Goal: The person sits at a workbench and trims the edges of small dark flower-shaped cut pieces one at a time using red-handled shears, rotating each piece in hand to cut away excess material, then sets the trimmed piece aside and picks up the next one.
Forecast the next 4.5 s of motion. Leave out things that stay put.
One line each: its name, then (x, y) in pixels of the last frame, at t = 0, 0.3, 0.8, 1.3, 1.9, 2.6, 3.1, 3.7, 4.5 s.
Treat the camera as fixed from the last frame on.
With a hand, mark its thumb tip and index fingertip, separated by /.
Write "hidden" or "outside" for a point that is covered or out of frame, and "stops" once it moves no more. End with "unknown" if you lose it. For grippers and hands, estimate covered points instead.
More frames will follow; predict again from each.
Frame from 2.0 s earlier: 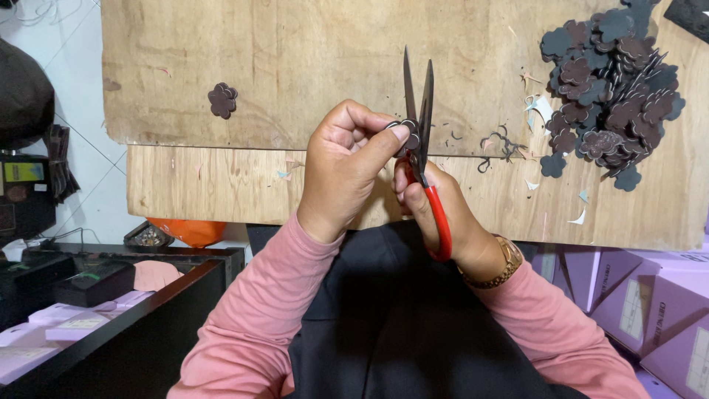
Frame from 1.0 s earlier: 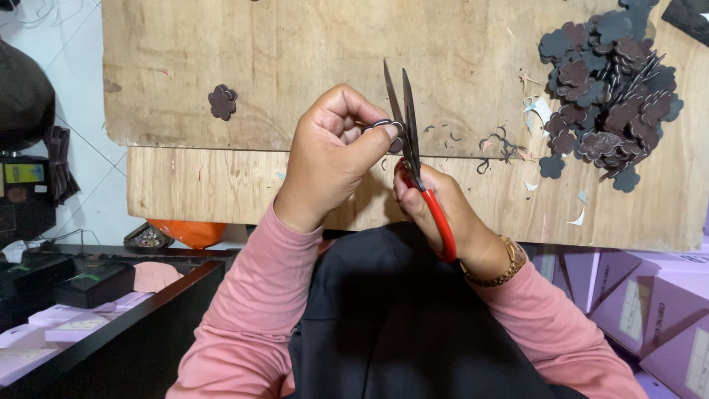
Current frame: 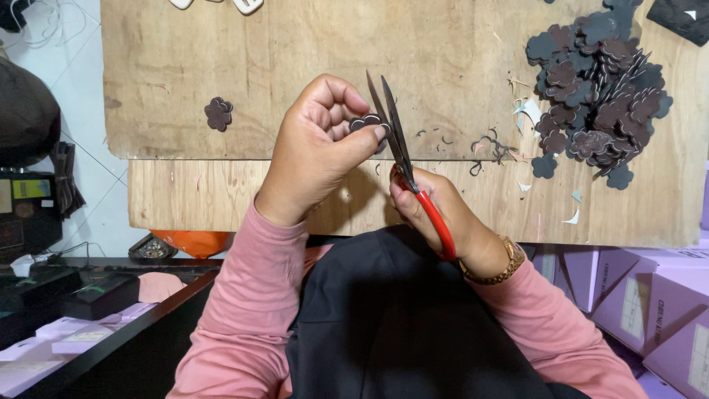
dark brown flower-shaped piece: (369, 131) (366, 128) (392, 124) (379, 122) (379, 126) (378, 124) (377, 115) stops
left hand: (377, 130)/(361, 107) (374, 130)/(360, 103) (386, 137)/(386, 124) (385, 131)/(388, 132) (386, 135)/(388, 128) (387, 133)/(388, 129) (383, 128)/(387, 124) (387, 129)/(388, 125) (381, 126)/(379, 116)

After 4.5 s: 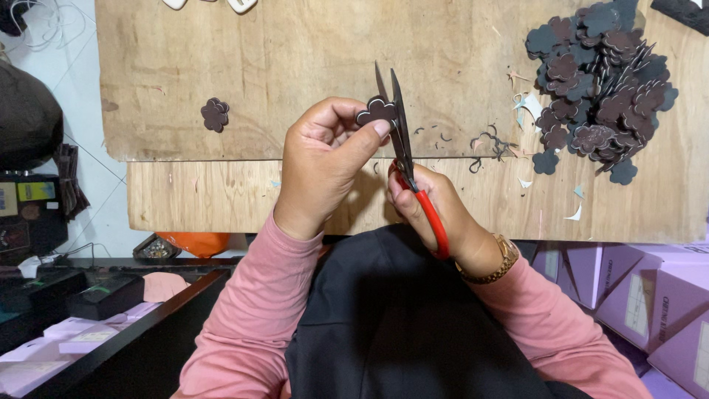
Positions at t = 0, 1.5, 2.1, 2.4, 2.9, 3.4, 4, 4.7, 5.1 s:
red-handled shears: (405, 168) (406, 173) (407, 175) (407, 173) (406, 173) (403, 175) (405, 177) (470, 143) (485, 132)
dark brown flower-shaped piece: (378, 114) (384, 123) (384, 129) (383, 129) (381, 129) (380, 129) (381, 128) (403, 137) (410, 136)
left hand: (379, 126)/(377, 116) (383, 137)/(379, 126) (385, 141)/(379, 131) (386, 140)/(380, 128) (383, 139)/(377, 129) (379, 141)/(367, 120) (377, 138)/(364, 117) (384, 144)/(386, 139) (368, 137)/(387, 125)
right hand: (397, 195)/(397, 200) (403, 213)/(390, 196) (404, 212)/(391, 195) (405, 208)/(394, 194) (401, 205)/(397, 198) (401, 212)/(393, 198) (409, 212)/(391, 201) (414, 167)/(417, 154) (418, 154)/(435, 143)

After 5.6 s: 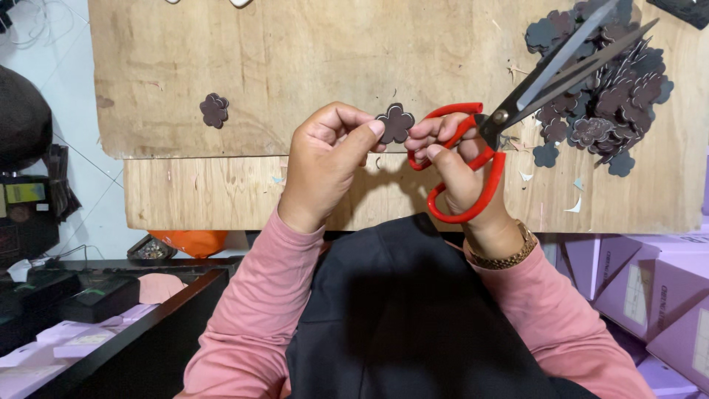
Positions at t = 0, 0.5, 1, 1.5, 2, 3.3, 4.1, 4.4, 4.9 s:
red-handled shears: (496, 121) (492, 113) (507, 129) (513, 130) (510, 133) (414, 178) stops
dark brown flower-shaped piece: (394, 124) (402, 126) (403, 134) (410, 138) (410, 139) (398, 153) (400, 156) stops
left hand: (376, 127)/(376, 127) (381, 129)/(381, 128) (378, 132)/(380, 136) (386, 143)/(386, 141) (387, 144)/(386, 143) (389, 148)/(382, 142) (393, 148)/(384, 142) stops
right hand: (434, 146)/(441, 132) (423, 144)/(436, 131) (433, 157)/(445, 142) (436, 159)/(449, 144) (433, 160)/(450, 141) (393, 217)/(387, 189) (400, 213)/(392, 191) (397, 211)/(392, 189) (399, 199)/(396, 187)

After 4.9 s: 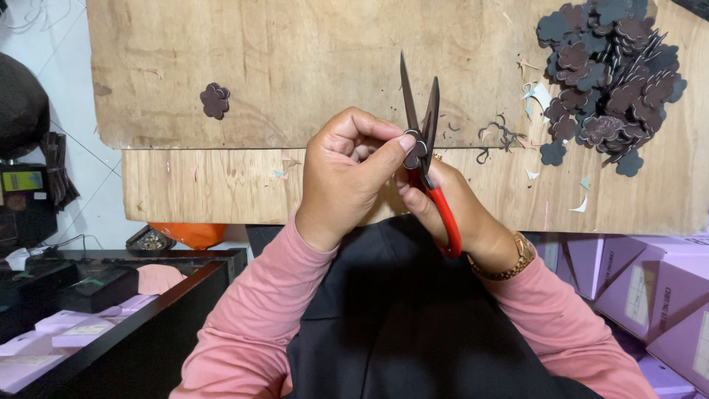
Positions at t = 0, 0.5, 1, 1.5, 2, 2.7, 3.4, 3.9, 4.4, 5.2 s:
red-handled shears: (423, 171) (421, 166) (429, 157) (518, 117) (539, 94) (496, 97) (419, 164) (417, 167) stops
dark brown flower-shaped piece: (412, 149) (413, 145) (415, 144) (417, 149) (412, 138) (402, 124) (389, 119) (386, 115) (379, 122) (384, 124)
left hand: (404, 143)/(395, 137) (405, 139)/(396, 135) (406, 134)/(397, 130) (409, 143)/(400, 123) (402, 143)/(387, 107) (400, 142)/(392, 110) (389, 121)/(386, 116) (384, 123)/(386, 111) (380, 132)/(363, 94) (387, 133)/(369, 100)
right hand: (405, 196)/(402, 183) (404, 190)/(398, 183) (412, 176)/(403, 181) (436, 150)/(455, 133) (458, 121)/(465, 113) (424, 137)/(440, 119) (398, 199)/(394, 180) (407, 198)/(399, 186) (407, 202)/(397, 186) (406, 195)/(401, 190)

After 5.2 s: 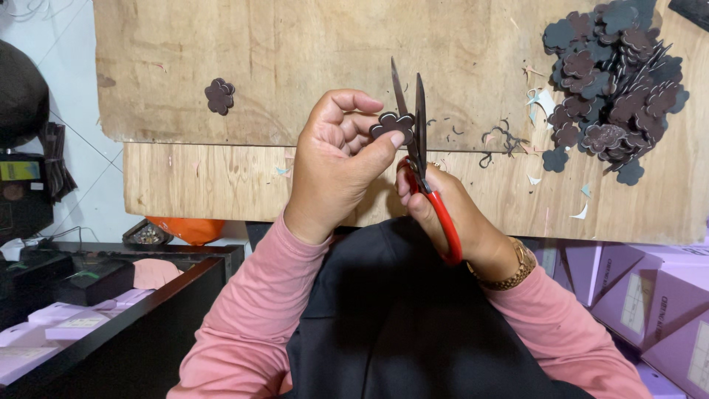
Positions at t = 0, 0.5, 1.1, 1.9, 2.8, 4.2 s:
dark brown flower-shaped piece: (392, 129) (392, 128) (385, 125) (392, 137) (400, 153) (411, 157)
left hand: (395, 138)/(377, 104) (392, 138)/(375, 109) (382, 131)/(381, 116) (391, 146)/(375, 110) (400, 156)/(391, 147) (406, 153)/(403, 146)
right hand: (411, 201)/(404, 195) (413, 201)/(407, 197) (423, 209)/(402, 198) (410, 220)/(402, 202) (426, 230)/(397, 204) (424, 218)/(405, 196)

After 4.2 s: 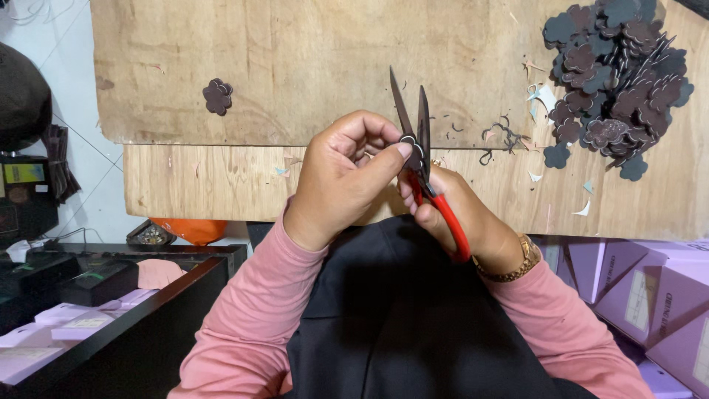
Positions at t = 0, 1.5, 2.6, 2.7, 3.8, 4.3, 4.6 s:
dark brown flower-shaped piece: (409, 153) (401, 149) (397, 154) (397, 155) (387, 145) (386, 145) (382, 142)
left hand: (403, 149)/(400, 143) (399, 144)/(399, 135) (392, 144)/(394, 138) (393, 144)/(395, 139) (392, 141)/(383, 120) (393, 141)/(377, 120) (389, 140)/(386, 123)
right hand: (422, 215)/(404, 193) (418, 209)/(399, 191) (417, 210)/(409, 200) (417, 209)/(410, 202) (416, 208)/(409, 196) (414, 203)/(416, 202) (419, 195)/(416, 203)

